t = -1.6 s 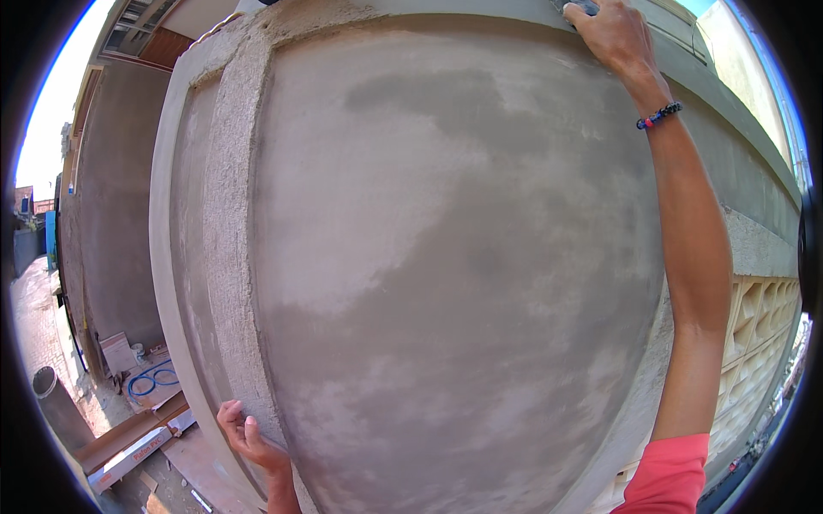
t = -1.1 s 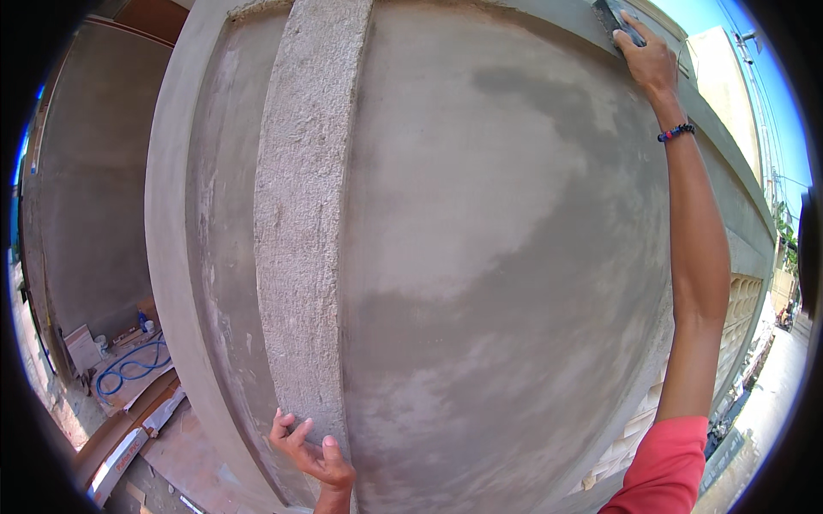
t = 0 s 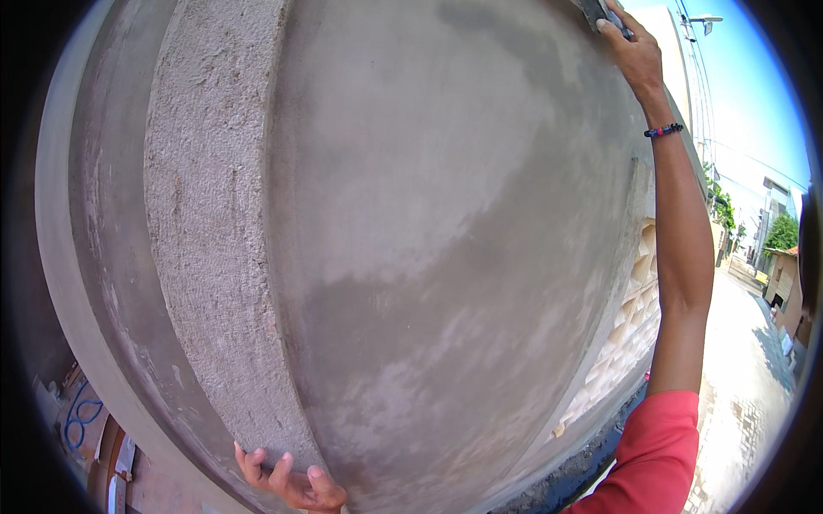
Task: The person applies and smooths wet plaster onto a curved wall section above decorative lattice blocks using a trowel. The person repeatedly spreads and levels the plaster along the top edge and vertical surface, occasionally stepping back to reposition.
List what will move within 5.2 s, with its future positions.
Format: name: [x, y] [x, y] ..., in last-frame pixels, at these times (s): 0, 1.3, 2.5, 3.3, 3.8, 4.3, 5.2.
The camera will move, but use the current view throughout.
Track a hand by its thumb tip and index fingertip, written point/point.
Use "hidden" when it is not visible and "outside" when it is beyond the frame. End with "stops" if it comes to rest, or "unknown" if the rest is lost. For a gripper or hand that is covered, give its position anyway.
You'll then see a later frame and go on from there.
dark gray plastering sponge: [602, 15] [675, 91] hidden outside [690, 267] outside hidden
left hand: [310, 471]/[282, 455] [300, 459]/[271, 444] [261, 459]/[231, 446] [301, 461]/[275, 448] [309, 492]/[286, 471] outside outside
right hand: [607, 25]/[615, 7] [669, 88]/[676, 83] [618, 15]/[615, 7] outside [692, 289]/[697, 273] outside unknown

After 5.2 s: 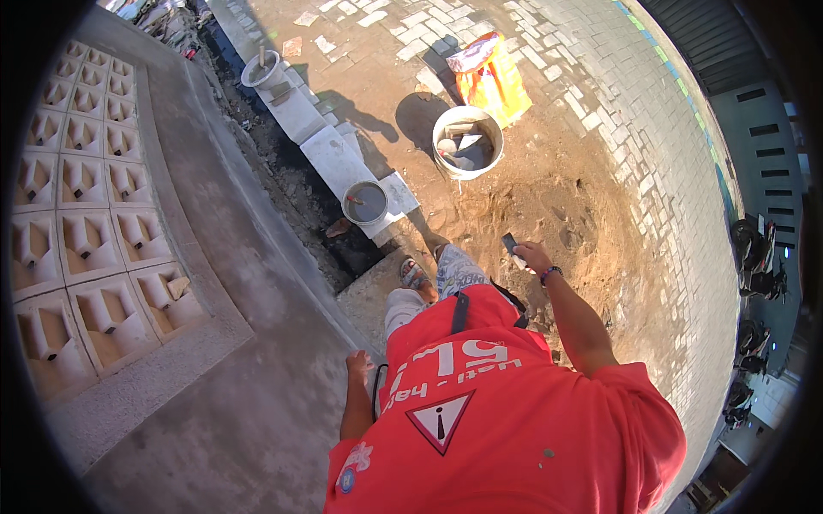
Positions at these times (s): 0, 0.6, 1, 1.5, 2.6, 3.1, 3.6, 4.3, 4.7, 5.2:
dark gray plastering sponge: [512, 245] [562, 267] [623, 167] [601, 67] hidden [556, 14] [564, 16] [566, 23] [560, 28] [560, 36]
left hand: [362, 349]/[363, 348] [374, 235]/[374, 240] [467, 134]/[469, 140] [506, 131]/[500, 128] [605, 106]/[605, 109] [620, 101]/[619, 108] [625, 112]/[622, 115] [625, 115]/[622, 116] [619, 115]/[617, 120] [626, 121]/[625, 128]
right hand: [515, 249]/[513, 249] [567, 264]/[566, 271] [624, 162]/[620, 167] [602, 63]/[600, 66] outside [558, 15]/[554, 16] [567, 18]/[561, 16] [569, 24]/[562, 24] [559, 29]/[556, 32] [564, 39]/[557, 38]

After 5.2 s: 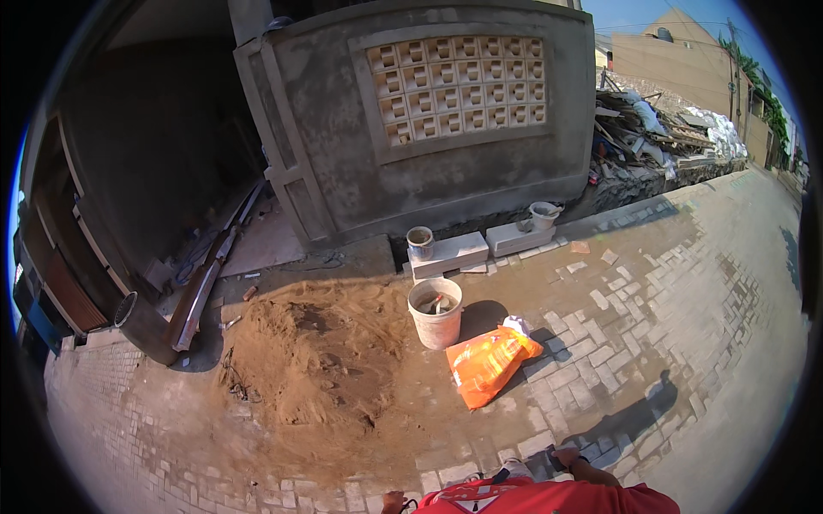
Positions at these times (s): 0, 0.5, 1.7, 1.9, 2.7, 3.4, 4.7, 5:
dark gray plastering sponge: [554, 457] [549, 459] [552, 463] [551, 465] [559, 470] [559, 461] [546, 427] [492, 387]
left hand: [404, 495]/[396, 491] [409, 507]/[401, 502] [418, 508]/[408, 506] [413, 507]/[408, 507] [419, 506]/[417, 504] [421, 506]/[421, 509] [421, 494]/[426, 501] [397, 491]/[402, 494]
right hand: [548, 459]/[553, 456] [547, 455]/[550, 456] [546, 461]/[552, 462] [545, 465]/[551, 463] [556, 471]/[556, 468] [553, 456]/[556, 456] [542, 426]/[548, 425] [488, 386]/[495, 385]

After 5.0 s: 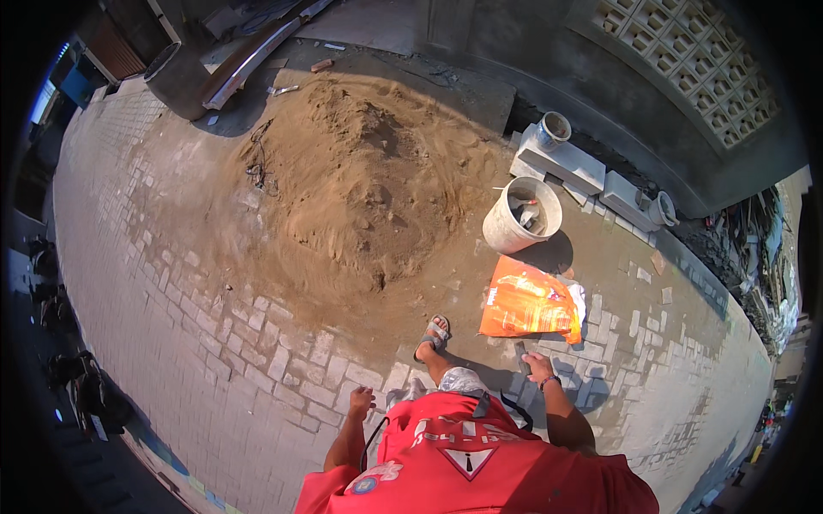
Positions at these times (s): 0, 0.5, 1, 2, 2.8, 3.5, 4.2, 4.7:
dark gray plastering sponge: [523, 357] [522, 327] [523, 317] [552, 146] [531, 171] [540, 157] [551, 148] hidden
left hand: [370, 388]/[372, 391] [357, 320]/[358, 322] [370, 262]/[369, 268] [387, 197]/[387, 203] [396, 64]/[395, 69] [447, 58]/[446, 62] [417, 88]/[415, 93] [424, 103]/[422, 111]
right hand: [523, 356]/[526, 354] [521, 323]/[523, 326] [526, 313]/[524, 316] [566, 149]/[553, 151] [531, 166]/[530, 175] [555, 120]/[555, 124] [548, 144]/[557, 155] [575, 101]/[564, 97]

